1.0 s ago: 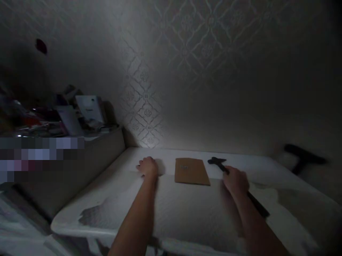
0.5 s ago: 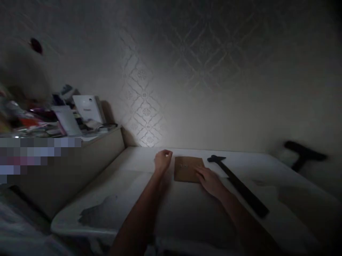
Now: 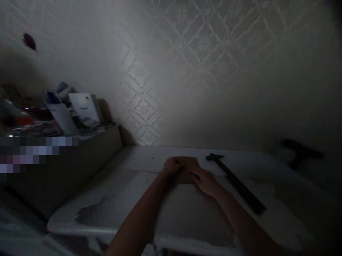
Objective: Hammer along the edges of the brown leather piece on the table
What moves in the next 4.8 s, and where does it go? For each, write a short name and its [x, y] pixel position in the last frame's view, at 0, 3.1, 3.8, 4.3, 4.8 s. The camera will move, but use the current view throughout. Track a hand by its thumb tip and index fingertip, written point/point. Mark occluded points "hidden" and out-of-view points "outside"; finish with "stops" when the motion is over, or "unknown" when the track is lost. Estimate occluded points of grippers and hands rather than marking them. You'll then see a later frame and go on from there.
dark long-handled hammer: [229, 174] [203, 164] stops
right hand: [193, 175]/[185, 170] [206, 168]/[198, 160] stops

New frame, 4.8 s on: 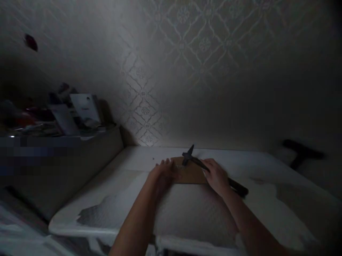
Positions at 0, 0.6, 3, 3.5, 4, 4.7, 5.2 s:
dark long-handled hammer: [204, 166] [205, 165] [234, 178] [226, 172] [206, 160] [194, 168] [194, 169]
left hand: [179, 179]/[173, 161] [179, 179]/[173, 161] [148, 185]/[151, 177] [180, 175]/[173, 163] [180, 176]/[176, 167] stops

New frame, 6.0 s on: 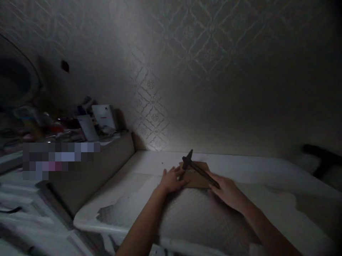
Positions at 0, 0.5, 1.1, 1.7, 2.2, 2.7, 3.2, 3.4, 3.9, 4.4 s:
dark long-handled hammer: [204, 174] [203, 174] [203, 174] [204, 174] [203, 174] [204, 173] [204, 173] [210, 172] [213, 176] [215, 175]
right hand: [212, 185]/[202, 171] [211, 184]/[202, 171] [211, 185]/[201, 172] [211, 185]/[201, 173] [211, 185]/[202, 172] [211, 185]/[202, 172] [211, 185]/[202, 172] [216, 184]/[207, 171] [223, 187]/[212, 174] [224, 188]/[212, 173]

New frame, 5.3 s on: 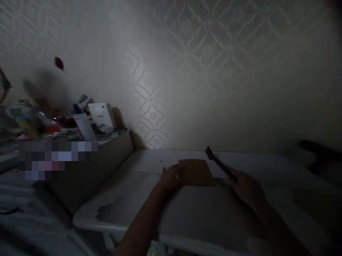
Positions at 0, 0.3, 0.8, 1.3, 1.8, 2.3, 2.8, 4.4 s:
dark long-handled hammer: [223, 168] [229, 167] [233, 169] stops
left hand: [188, 180]/[186, 168] [188, 179]/[186, 168] [174, 170]/[174, 164] [168, 169]/[166, 163] [162, 163]/[161, 163] [171, 157]/[169, 159] [181, 160]/[183, 158] [194, 169]/[196, 168]
right hand: [231, 178]/[225, 166] [235, 177]/[231, 169] [238, 177]/[235, 172] [238, 179]/[236, 174] [235, 175]/[232, 169] [233, 174]/[229, 170] [231, 175]/[227, 171] [231, 176]/[227, 172]

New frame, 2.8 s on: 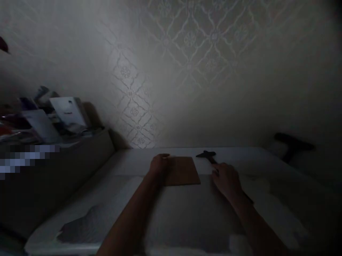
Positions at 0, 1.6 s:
left hand: [167, 160]/[169, 156] [180, 168]/[182, 166]

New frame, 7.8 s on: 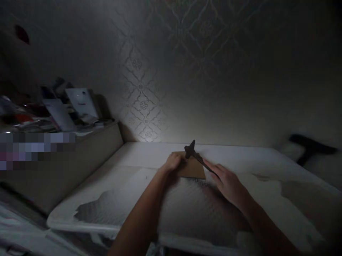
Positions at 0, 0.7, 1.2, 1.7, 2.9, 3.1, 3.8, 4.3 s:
left hand: [183, 158]/[186, 161] [180, 177]/[172, 157] [183, 175]/[173, 156] [182, 176]/[173, 156] [183, 175]/[173, 156] [184, 175]/[173, 156] [188, 174]/[175, 156] unknown

